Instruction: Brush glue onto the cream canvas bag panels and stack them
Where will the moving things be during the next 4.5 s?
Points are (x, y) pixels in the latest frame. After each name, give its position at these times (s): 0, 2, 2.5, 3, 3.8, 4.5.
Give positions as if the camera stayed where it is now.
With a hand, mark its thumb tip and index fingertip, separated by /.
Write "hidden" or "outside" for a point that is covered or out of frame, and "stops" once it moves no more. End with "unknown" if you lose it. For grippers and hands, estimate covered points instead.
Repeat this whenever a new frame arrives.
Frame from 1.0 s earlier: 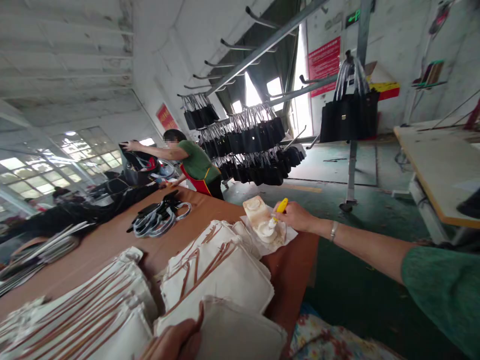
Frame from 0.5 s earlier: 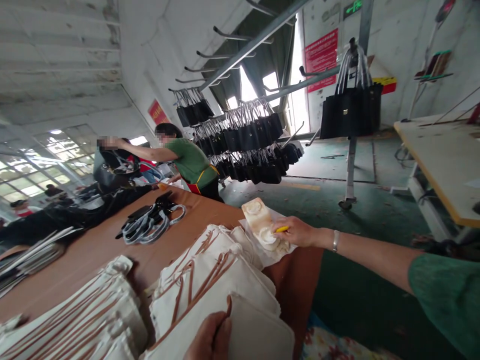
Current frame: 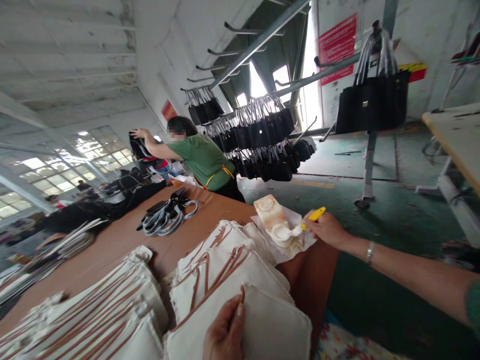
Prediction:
yellow-handled glue brush: (308, 222) (343, 279) (362, 246) (373, 253) (355, 245) (326, 245)
cream canvas panel with brown trim: (266, 328) hidden hidden outside (245, 333) (282, 336)
right hand: (303, 220)/(303, 224) (326, 268)/(332, 275) (358, 220)/(363, 240) (370, 230)/(375, 246) (354, 229)/(356, 241) (325, 224)/(326, 233)

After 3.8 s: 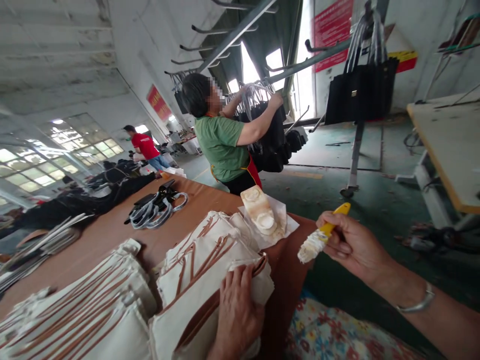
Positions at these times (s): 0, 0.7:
yellow-handled glue brush: (324, 232) (293, 233)
cream canvas panel with brown trim: (225, 315) (253, 316)
left hand: (249, 303)/(254, 268) (240, 284)/(240, 270)
right hand: (324, 218)/(326, 228) (293, 214)/(295, 222)

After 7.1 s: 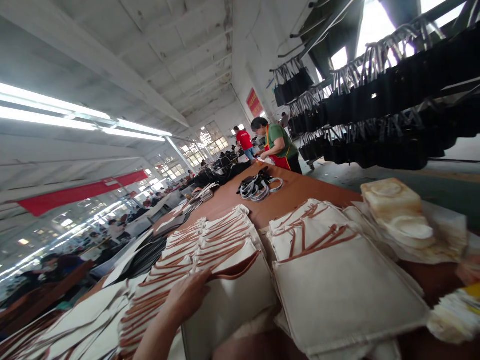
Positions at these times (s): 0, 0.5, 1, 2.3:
yellow-handled glue brush: hidden hidden outside (452, 206)
cream canvas panel with brown trim: (229, 300) (242, 280) (265, 253) (265, 253)
cream canvas panel with brown trim: (345, 295) (345, 295) (337, 273) hidden
left hand: (205, 290)/(210, 280) (223, 266)/(226, 257) (304, 254)/(303, 245) unknown

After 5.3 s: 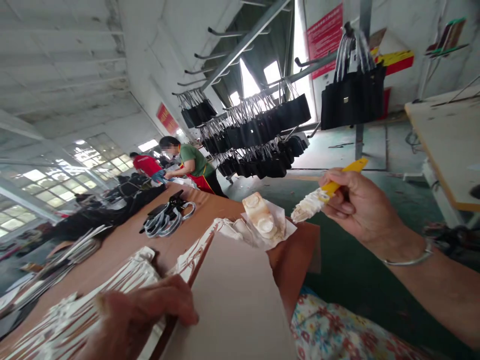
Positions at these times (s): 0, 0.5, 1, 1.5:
yellow-handled glue brush: (327, 191) (295, 237) (269, 246) (267, 249)
cream canvas panel with brown trim: hidden (248, 315) (259, 312) (264, 311)
right hand: (327, 180)/(334, 191) (292, 229)/(297, 235) (265, 239)/(268, 246) (262, 241)/(265, 247)

